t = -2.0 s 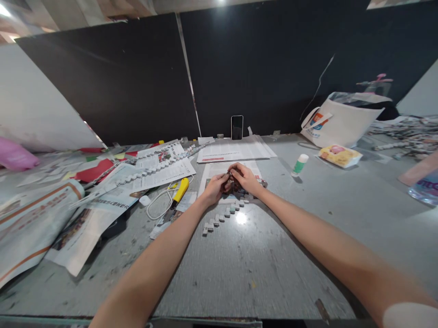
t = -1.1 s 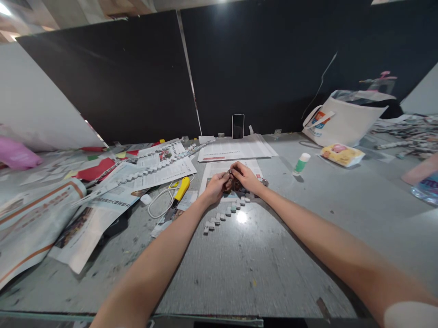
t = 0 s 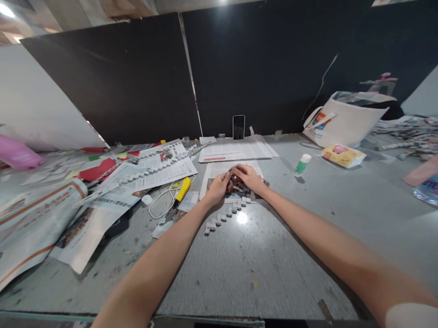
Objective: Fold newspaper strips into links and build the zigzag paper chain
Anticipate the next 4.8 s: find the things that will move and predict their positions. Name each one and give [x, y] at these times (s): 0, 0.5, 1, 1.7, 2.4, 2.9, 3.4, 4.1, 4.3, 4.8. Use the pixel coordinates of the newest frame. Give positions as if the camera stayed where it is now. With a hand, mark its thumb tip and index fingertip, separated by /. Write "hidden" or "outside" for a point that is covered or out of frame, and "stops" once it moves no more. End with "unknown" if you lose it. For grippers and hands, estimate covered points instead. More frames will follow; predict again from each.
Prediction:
right hand: [232, 169]/[230, 172] [232, 170]/[232, 174] [232, 170]/[233, 174] [231, 171]/[235, 175] [229, 173]/[229, 173] [230, 173]/[230, 172] [230, 174]/[231, 174] [227, 177]/[235, 184] [224, 176]/[236, 182] [239, 178]/[243, 188]

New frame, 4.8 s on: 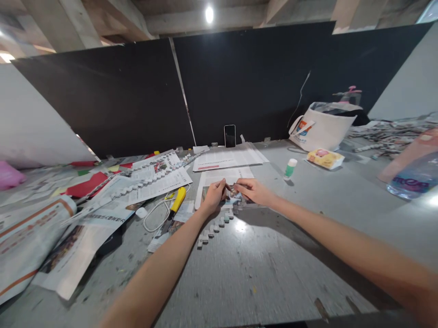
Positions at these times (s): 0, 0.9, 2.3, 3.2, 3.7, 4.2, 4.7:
zigzag paper chain: [221, 221] [248, 245] [241, 215] [239, 218] stops
folded newspaper link: [229, 187] [232, 189] [237, 185] [239, 187] stops
left hand: [226, 177]/[229, 190] [232, 187]/[234, 190] [235, 183]/[233, 182] [239, 186]/[236, 185] [238, 186]/[236, 184] [238, 187]/[237, 187] [240, 188]/[238, 188]
right hand: [233, 186]/[237, 195] [235, 221]/[234, 221] [245, 184]/[244, 179] [243, 187]/[241, 191] [243, 187]/[242, 191] [243, 187]/[242, 192] [244, 187]/[245, 195]

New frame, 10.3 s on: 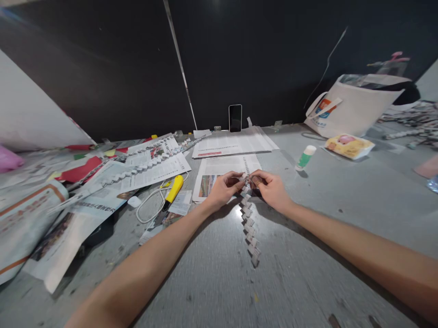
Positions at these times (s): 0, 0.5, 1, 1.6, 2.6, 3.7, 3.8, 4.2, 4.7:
zigzag paper chain: [248, 222] [252, 221] [252, 223] [237, 217] stops

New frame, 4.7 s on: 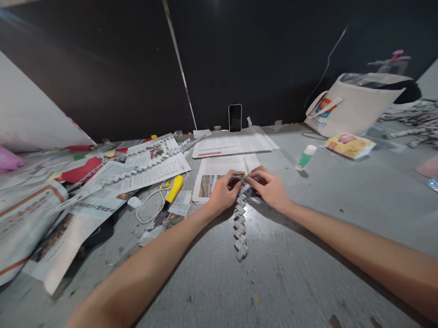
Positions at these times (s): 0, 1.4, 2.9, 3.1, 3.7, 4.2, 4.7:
zigzag paper chain: [240, 220] [227, 217] [240, 224] [242, 225] [238, 222] [237, 222] [234, 222]
left hand: [245, 182]/[245, 176] [245, 179]/[244, 175] [248, 180]/[236, 186] [250, 181]/[237, 187] [246, 179]/[236, 184] stops
right hand: [247, 178]/[248, 182] [246, 181]/[249, 191] [249, 180]/[248, 187] [248, 179]/[250, 187] [245, 176]/[246, 180] stops

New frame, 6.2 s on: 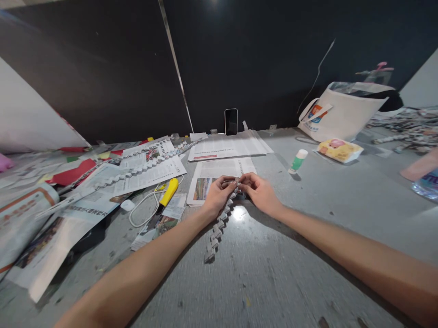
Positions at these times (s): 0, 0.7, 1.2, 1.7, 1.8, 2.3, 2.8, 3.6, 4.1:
newspaper strip: [154, 232] [154, 232] [154, 232] [156, 233] [159, 232] [219, 202] [236, 179] [239, 189] [237, 182]
left hand: [239, 181]/[236, 181] [197, 208]/[202, 203] [168, 227]/[173, 226] [165, 228]/[171, 224] [162, 228]/[170, 224] [220, 185]/[219, 186] [230, 177]/[227, 174] [238, 185]/[238, 180] [236, 184]/[233, 177]
right hand: [238, 184]/[240, 183] [240, 181]/[242, 182] [238, 182]/[239, 183] [238, 184]/[239, 184] [238, 183]/[239, 184] [246, 179]/[237, 176] [247, 171]/[247, 176] [248, 176]/[246, 175] [243, 173]/[248, 190]

